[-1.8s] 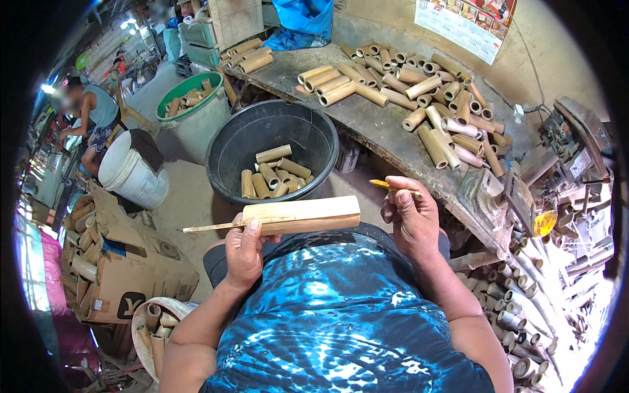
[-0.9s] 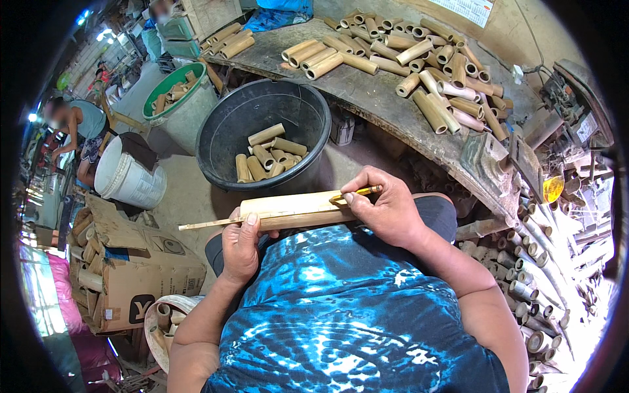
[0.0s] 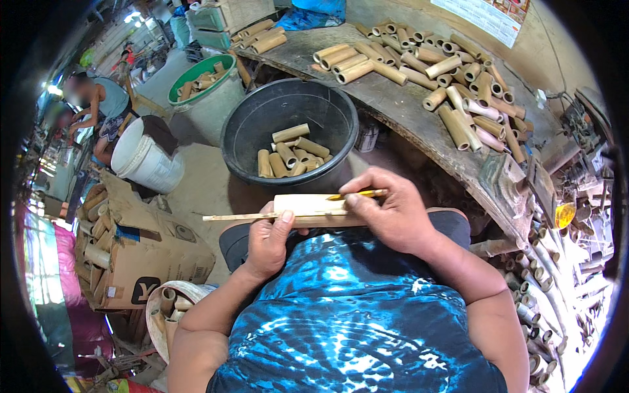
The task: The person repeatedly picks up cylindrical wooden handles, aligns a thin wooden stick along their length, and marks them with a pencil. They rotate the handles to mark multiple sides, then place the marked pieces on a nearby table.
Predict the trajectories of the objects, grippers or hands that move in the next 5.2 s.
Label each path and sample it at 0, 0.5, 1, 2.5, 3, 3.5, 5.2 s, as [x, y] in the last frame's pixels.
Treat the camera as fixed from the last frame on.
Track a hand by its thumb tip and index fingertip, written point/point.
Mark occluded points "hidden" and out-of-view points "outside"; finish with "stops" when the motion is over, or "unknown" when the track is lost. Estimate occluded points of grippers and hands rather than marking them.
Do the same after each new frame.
yellow pencil: [358, 195] [332, 197] [334, 200] [465, 149] [427, 160] [427, 163] [440, 166]
thin wooden stick: [290, 214] [285, 214] [287, 213] [311, 155] [329, 145] [324, 151] [325, 176]
cylindrical bamboo handle: [327, 210] [327, 210] [327, 210] [278, 139] stops
cylindrical bamboo handle: [453, 128] [453, 128] [453, 128] [437, 120] [361, 139] [360, 137] [372, 147]
left hand: [287, 211]/[300, 206] [288, 211]/[302, 206] [289, 212]/[301, 204] [292, 151]/[290, 150] [304, 141]/[304, 140] [296, 148]/[288, 148] [317, 177]/[308, 167]
right hand: [351, 201]/[348, 196] [328, 201]/[325, 198] [328, 203]/[326, 201] [452, 144]/[454, 140] [405, 156]/[407, 146] [406, 161]/[415, 143] [418, 163]/[426, 153]

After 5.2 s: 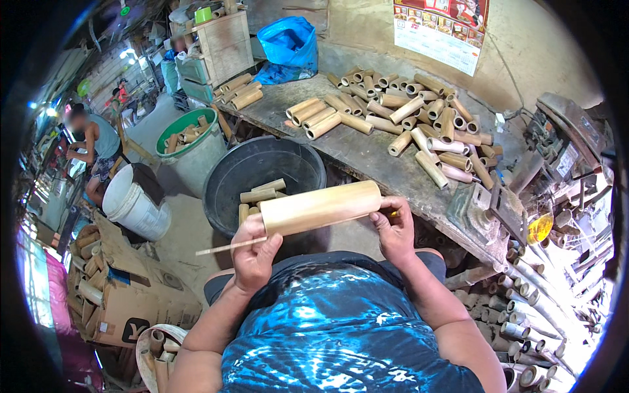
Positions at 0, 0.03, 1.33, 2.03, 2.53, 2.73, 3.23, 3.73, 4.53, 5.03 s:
yellow pencil: [392, 214] [391, 212] [381, 192] [375, 196] [374, 197] [372, 199] [379, 203] [381, 200] [377, 205] [379, 205]
thin wooden stick: [285, 234] [284, 229] [280, 210] stops
cylindrical bamboo handle: [320, 207] [320, 205] [309, 200] [306, 200] [305, 212] [306, 209] [308, 202] stops
left hand: [277, 236]/[269, 228] [274, 231]/[270, 222] [266, 210]/[268, 195] [260, 210]/[261, 201] [261, 211]/[256, 201] [262, 211]/[258, 202] [266, 211]/[260, 205] [261, 214]/[260, 203] [262, 215]/[273, 204] [257, 215]/[275, 204]
right hand: [371, 214]/[378, 204] [370, 212]/[377, 203] [360, 198]/[358, 182] [352, 203]/[351, 178] [353, 206]/[345, 189] [352, 205]/[346, 186] [356, 199]/[359, 190] [356, 198]/[358, 190] [357, 192]/[358, 191] [359, 191]/[360, 190]

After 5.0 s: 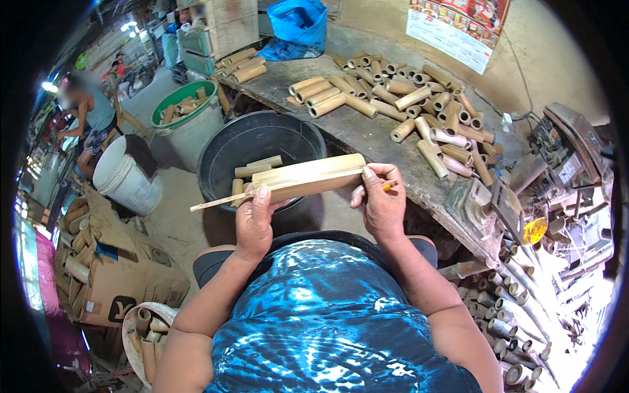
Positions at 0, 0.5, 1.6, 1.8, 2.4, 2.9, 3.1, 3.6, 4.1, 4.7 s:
yellow pencil: [386, 187] [383, 197] [358, 235] [354, 236] [355, 240] [344, 240] [345, 243] [335, 240] [336, 237] [326, 241]
thin wooden stick: [278, 186] [283, 187] [267, 233] [266, 233] [265, 235] [261, 238] stops
cylindrical bamboo handle: [310, 177] [311, 180] [296, 236] stops
left hand: [259, 187]/[277, 177] [258, 189]/[280, 181] [247, 225]/[272, 229] [246, 226]/[274, 232] [249, 230]/[274, 232] [249, 233]/[273, 235] [251, 234]/[273, 236] stops
right hand: [367, 170]/[367, 169] [368, 177]/[366, 172] [345, 239]/[347, 235] [344, 239]/[348, 236] [346, 240]/[349, 239] [336, 242]/[339, 238] [337, 246]/[340, 241] [327, 246]/[331, 239] [326, 242]/[330, 236] [317, 244]/[320, 236]

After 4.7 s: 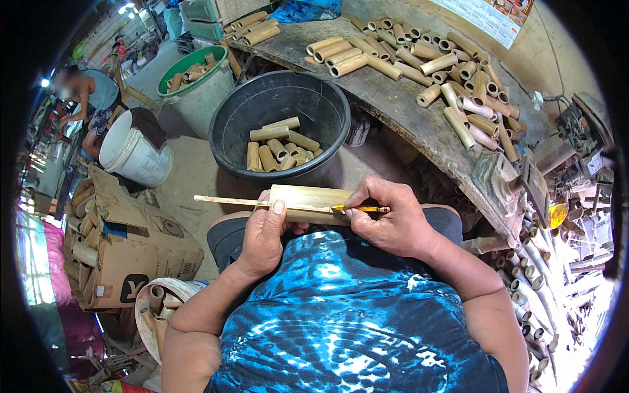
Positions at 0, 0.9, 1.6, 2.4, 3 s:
yellow pencil: [362, 208] [349, 204] [339, 200] [406, 154] [407, 181]
thin wooden stick: [283, 205] [283, 205] [282, 203] [288, 200] [299, 189]
cylindrical bamboo handle: [324, 205] [323, 206] [322, 204] [327, 201] [329, 189]
left hand: [278, 201]/[296, 201] [279, 201]/[298, 200] [280, 201]/[298, 192] [272, 197]/[296, 196] [277, 190]/[297, 188]
right hand: [352, 212]/[355, 202] [341, 211]/[344, 202] [330, 205]/[331, 197] [391, 159]/[384, 147] [384, 182]/[387, 174]

